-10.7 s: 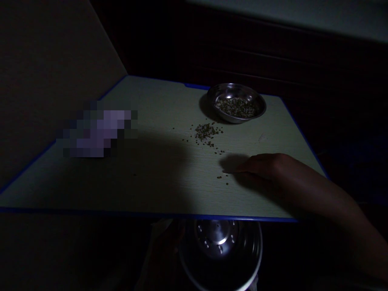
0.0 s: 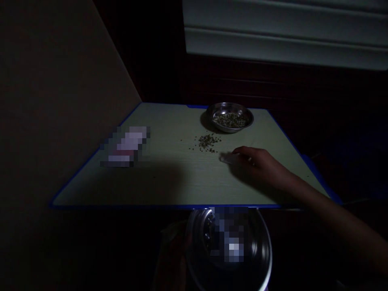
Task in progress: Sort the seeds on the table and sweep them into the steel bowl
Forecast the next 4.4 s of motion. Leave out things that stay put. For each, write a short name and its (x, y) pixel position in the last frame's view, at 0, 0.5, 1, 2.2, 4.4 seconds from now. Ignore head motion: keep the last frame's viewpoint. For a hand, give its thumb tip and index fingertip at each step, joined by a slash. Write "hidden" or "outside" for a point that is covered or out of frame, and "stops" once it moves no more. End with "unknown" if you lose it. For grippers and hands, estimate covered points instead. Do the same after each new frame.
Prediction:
small clear plastic spoon: (228, 157) (230, 138) (224, 145) (234, 136) (225, 146)
large deep steel bowl: (229, 247) hidden hidden hidden (226, 237)
right hand: (240, 159)/(231, 155) (239, 140)/(232, 135) (227, 148)/(223, 143) (242, 140)/(237, 134) (240, 151)/(227, 146)

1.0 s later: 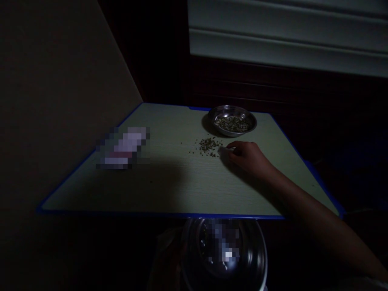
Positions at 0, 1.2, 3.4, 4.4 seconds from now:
small clear plastic spoon: (226, 150) (236, 141) (227, 152) (236, 168)
right hand: (229, 154)/(225, 148) (245, 146)/(240, 139) (243, 157)/(230, 152) (247, 172)/(234, 168)

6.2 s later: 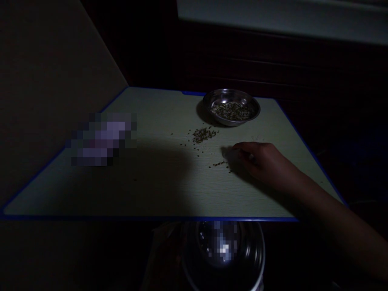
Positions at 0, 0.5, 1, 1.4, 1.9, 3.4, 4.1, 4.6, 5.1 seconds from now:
small clear plastic spoon: (230, 150) (229, 151) (226, 156) (229, 146) (242, 140) (229, 147) (224, 153) (225, 151) (228, 152)
right hand: (241, 158)/(230, 152) (244, 154)/(231, 149) (241, 158)/(227, 152) (243, 152)/(232, 145) (255, 143)/(244, 137) (243, 153)/(231, 146) (232, 159)/(221, 153) (231, 158)/(222, 152) (238, 159)/(226, 152)

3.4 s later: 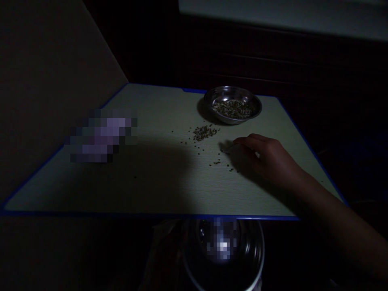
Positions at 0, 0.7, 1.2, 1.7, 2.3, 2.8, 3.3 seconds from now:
small clear plastic spoon: (230, 145) (225, 151) (226, 149) (229, 150) (225, 159) (237, 159) (240, 164)
right hand: (244, 152)/(232, 144) (233, 157)/(222, 151) (232, 156)/(223, 150) (239, 157)/(227, 150) (237, 162)/(223, 159) (253, 162)/(233, 156) (252, 169)/(235, 163)

